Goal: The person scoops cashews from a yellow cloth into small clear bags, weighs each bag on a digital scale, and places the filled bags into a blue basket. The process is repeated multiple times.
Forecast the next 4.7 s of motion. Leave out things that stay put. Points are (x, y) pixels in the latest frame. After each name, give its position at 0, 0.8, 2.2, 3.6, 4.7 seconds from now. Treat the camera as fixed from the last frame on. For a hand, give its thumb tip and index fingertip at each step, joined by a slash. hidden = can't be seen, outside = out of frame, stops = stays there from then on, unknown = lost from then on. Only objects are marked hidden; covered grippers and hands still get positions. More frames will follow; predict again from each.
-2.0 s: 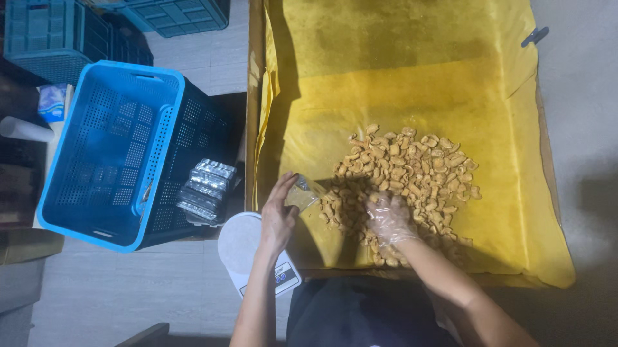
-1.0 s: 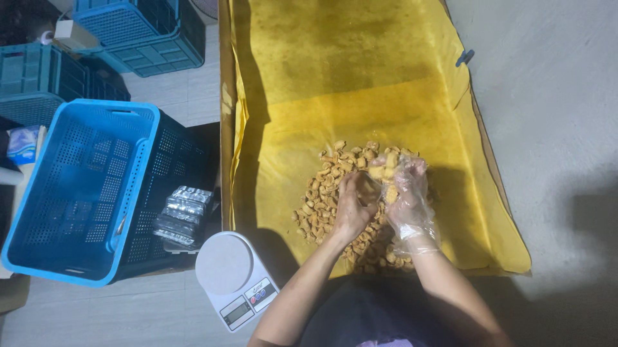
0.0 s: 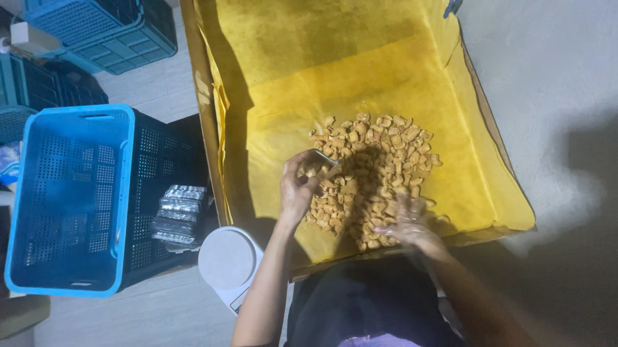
clear foil-backed pouch: (320, 169) (323, 174) (364, 175) (370, 175) (293, 214)
handful of cashews: hidden (397, 214) hidden (399, 171) hidden
left hand: (319, 176)/(309, 153) (320, 190)/(313, 158) (354, 185)/(361, 160) (372, 185)/(374, 155) (287, 231)/(287, 201)
right hand: (377, 233)/(401, 193) (385, 231)/(388, 212) (437, 160)/(440, 151) (396, 193)/(386, 172) (358, 186)/(352, 175)

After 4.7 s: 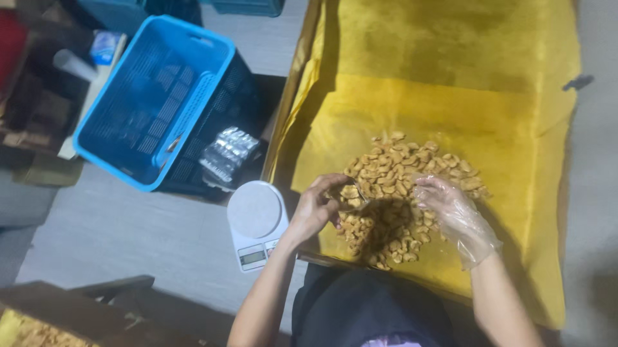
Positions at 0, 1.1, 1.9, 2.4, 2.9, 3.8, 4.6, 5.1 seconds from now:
clear foil-backed pouch: (348, 196) (199, 224) (217, 216) (295, 132) (346, 133) (352, 148) (349, 167) (352, 246)
left hand: (336, 208)/(347, 182) (167, 232)/(165, 215) (222, 233)/(214, 212) (254, 101)/(250, 108) (335, 108)/(332, 98) (337, 123)/(355, 110) (342, 133)/(332, 130) (346, 187)/(341, 192)
right hand: (417, 197)/(413, 186) (358, 201)/(356, 191) (354, 209)/(354, 197) (354, 168)/(343, 153) (378, 167)/(365, 145) (378, 177)/(371, 146) (403, 196)/(406, 186) (365, 192)/(364, 185)

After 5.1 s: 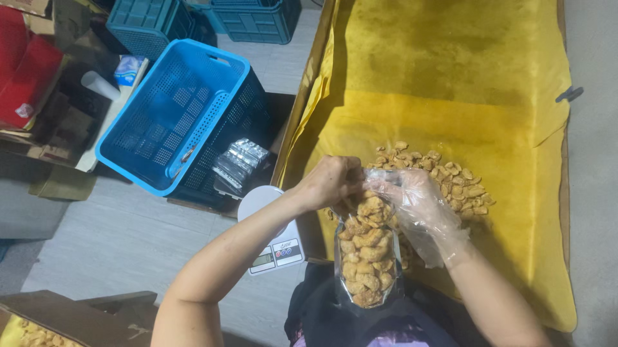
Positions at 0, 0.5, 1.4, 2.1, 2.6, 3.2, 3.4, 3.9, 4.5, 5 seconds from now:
clear foil-backed pouch: (366, 241) (369, 247) (360, 165) (354, 241) (358, 244) (217, 152) (142, 104) (226, 145) (213, 137) (210, 131)
left hand: (361, 183)/(356, 188) (377, 192)/(366, 187) (347, 117)/(341, 118) (366, 179)/(358, 176) (316, 196)/(308, 193) (192, 139)/(202, 125) (126, 96)/(126, 75) (205, 132)/(208, 122) (193, 134)/(191, 130) (230, 190)/(219, 185)
right hand: (378, 190)/(377, 184) (387, 208)/(382, 186) (421, 163)/(410, 155) (375, 181)/(365, 176) (376, 189)/(368, 182) (216, 127)/(209, 124) (154, 77)/(141, 77) (214, 123)/(212, 119) (210, 107)/(206, 102) (234, 156)/(241, 154)

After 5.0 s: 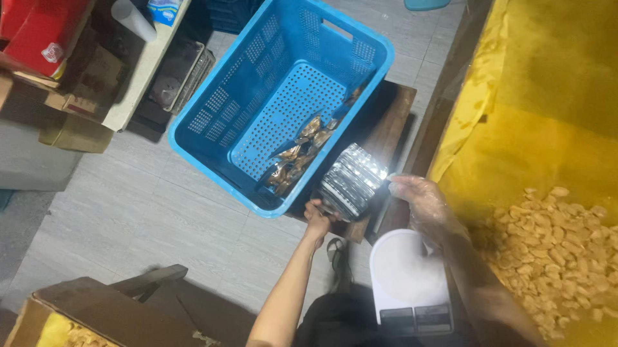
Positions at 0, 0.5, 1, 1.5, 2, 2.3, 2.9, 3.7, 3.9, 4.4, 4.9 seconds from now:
clear foil-backed pouch: hidden (335, 202) (373, 201) (586, 263) (600, 262) outside outside (593, 238) (609, 245) (601, 237) (599, 238)
left hand: (335, 202)/(319, 192) (334, 203)/(330, 205) (378, 222)/(376, 219) (541, 280)/(540, 273) (577, 282)/(560, 264) outside/(615, 262) (595, 263)/(598, 253) (576, 266)/(584, 262) (589, 268)/(599, 259) (588, 260)/(589, 249) (568, 251)/(566, 254)
right hand: (395, 189)/(392, 182) (467, 235)/(457, 226) (587, 300)/(575, 274) (593, 296)/(565, 284) (615, 284)/(581, 272) outside (617, 264)/(604, 262) (586, 262)/(575, 265) (593, 264)/(580, 262) (571, 250)/(565, 245) (599, 255)/(583, 262)

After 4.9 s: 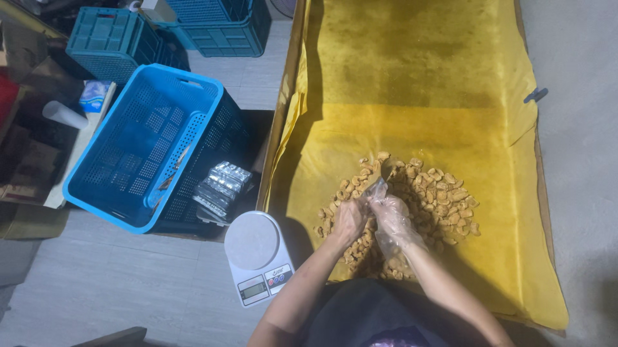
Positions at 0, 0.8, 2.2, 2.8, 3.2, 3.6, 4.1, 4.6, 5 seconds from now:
clear foil-backed pouch: (375, 187) (370, 186) (378, 196) (377, 196) (378, 198) (377, 197) (379, 198) (375, 198) (388, 197)
left hand: (363, 204)/(365, 207) (354, 189)/(344, 167) (336, 186)/(333, 178) (325, 179)/(336, 181) (335, 182)/(338, 177) (325, 178)/(342, 176) (334, 181)/(341, 178) (326, 180)/(337, 187) (338, 185)/(343, 182)
right hand: (372, 200)/(369, 208) (372, 196)/(368, 193) (404, 205)/(397, 203) (408, 207)/(399, 200) (407, 208)/(401, 204) (406, 208)/(397, 204) (405, 210)/(396, 207) (404, 209)/(392, 203) (413, 204)/(415, 201)

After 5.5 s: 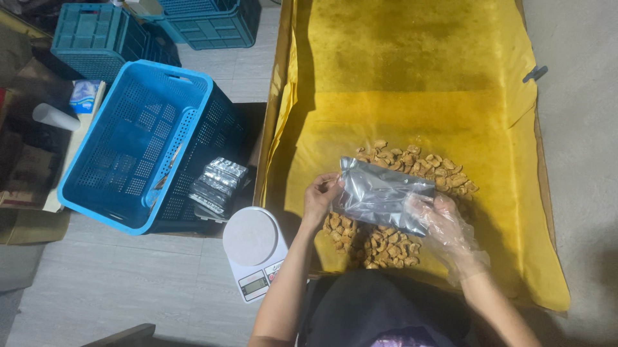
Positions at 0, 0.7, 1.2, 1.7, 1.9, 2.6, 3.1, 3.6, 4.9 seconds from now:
clear foil-backed pouch: (384, 196) (391, 189) (390, 188) (387, 195) (384, 197) (388, 191) (363, 199) (369, 191) (370, 171)
left hand: (340, 184)/(337, 175) (323, 185)/(339, 175) (330, 183)/(342, 172) (335, 181)/(338, 171) (336, 186)/(340, 172) (339, 187)/(334, 172) (356, 185)/(354, 185) (350, 184)/(344, 182) (357, 174)/(374, 167)
right hand: (410, 204)/(405, 196) (436, 197)/(431, 188) (431, 197)/(424, 188) (423, 200)/(420, 192) (416, 203)/(414, 202) (420, 202)/(417, 196) (374, 203)/(371, 194) (384, 196)/(380, 190) (379, 177)/(371, 165)

